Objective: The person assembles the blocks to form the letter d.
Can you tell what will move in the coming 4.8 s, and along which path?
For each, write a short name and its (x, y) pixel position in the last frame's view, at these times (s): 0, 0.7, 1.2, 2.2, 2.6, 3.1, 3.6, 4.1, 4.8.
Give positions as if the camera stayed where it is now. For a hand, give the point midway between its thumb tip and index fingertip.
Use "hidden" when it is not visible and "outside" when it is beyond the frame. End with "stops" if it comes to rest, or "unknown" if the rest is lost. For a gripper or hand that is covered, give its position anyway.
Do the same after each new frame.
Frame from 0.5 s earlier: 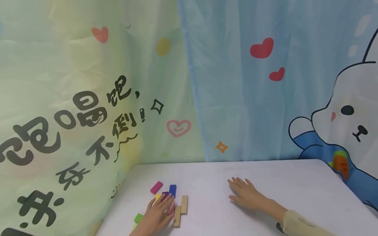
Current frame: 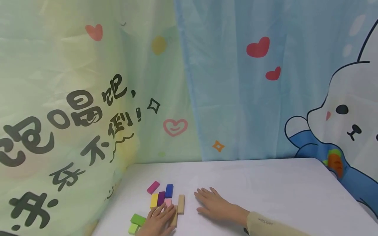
long wooden block: (181, 204) (180, 205) (184, 204) (220, 195) (223, 200) (225, 205) stops
long wooden block: (174, 217) (174, 216) (178, 215) (207, 212) (222, 226) (228, 230) stops
left hand: (183, 215) (181, 216) (184, 214) (211, 212) (225, 227) (231, 231) stops
right hand: (200, 198) (185, 200) (188, 202) (222, 194) (227, 198) (228, 204) (228, 204) (228, 207) (228, 213)

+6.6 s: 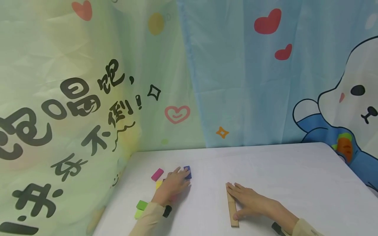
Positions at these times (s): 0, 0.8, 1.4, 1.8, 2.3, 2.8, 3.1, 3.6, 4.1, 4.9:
blue block: (187, 172) (219, 173) (227, 176) stops
magenta block: (157, 174) (157, 174) (157, 174) (157, 174) (157, 174) (157, 174) (157, 174) (157, 174) (160, 173) (196, 161)
left hand: (194, 175) (222, 175) (230, 179) (231, 181) (231, 179) (231, 177) (221, 176) (175, 178) (165, 176) (200, 163)

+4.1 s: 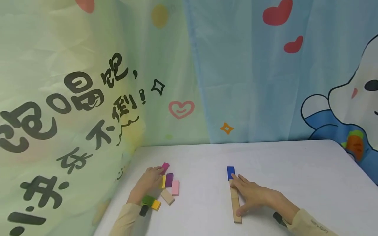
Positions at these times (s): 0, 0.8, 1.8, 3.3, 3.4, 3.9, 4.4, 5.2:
magenta block: (164, 168) (199, 156) (229, 160) stops
light pink block: (175, 188) (175, 188) (175, 188) (176, 189) (177, 188) (202, 179) (218, 179) (222, 180)
left hand: (169, 171) (204, 159) (232, 164) (177, 187) (179, 187) (203, 183) (219, 184) (224, 185)

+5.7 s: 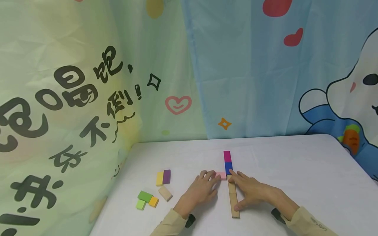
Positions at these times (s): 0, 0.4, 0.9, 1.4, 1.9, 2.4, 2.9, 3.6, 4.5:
purple block: (167, 176) (167, 176) (167, 176) (167, 176) (167, 177) (170, 177) (184, 176) (201, 178) (204, 179)
yellow block: (159, 178) (159, 178) (159, 178) (159, 178) (163, 176) (165, 174) stops
left hand: (222, 181) (222, 180) (222, 180) (218, 176) (175, 173) (174, 177) (187, 178) (204, 180) (208, 183)

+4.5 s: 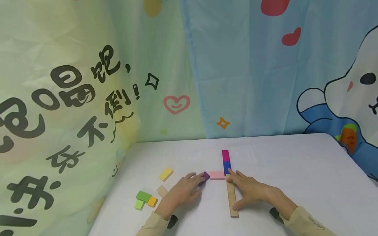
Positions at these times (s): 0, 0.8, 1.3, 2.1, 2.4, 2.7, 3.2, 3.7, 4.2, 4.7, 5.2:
yellow block: (167, 174) (167, 174) (167, 174) (168, 173) (172, 175) (176, 177) (182, 185) (191, 192) (194, 193) stops
left hand: (207, 182) (206, 182) (207, 182) (172, 177) (176, 180) (181, 182) (185, 189) (195, 197) (198, 199) unknown

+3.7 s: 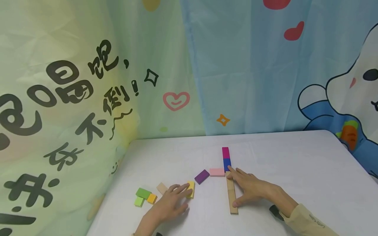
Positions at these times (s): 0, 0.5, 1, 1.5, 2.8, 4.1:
short wooden block: (162, 189) (162, 189) (162, 189) (162, 189) (171, 196) (198, 211)

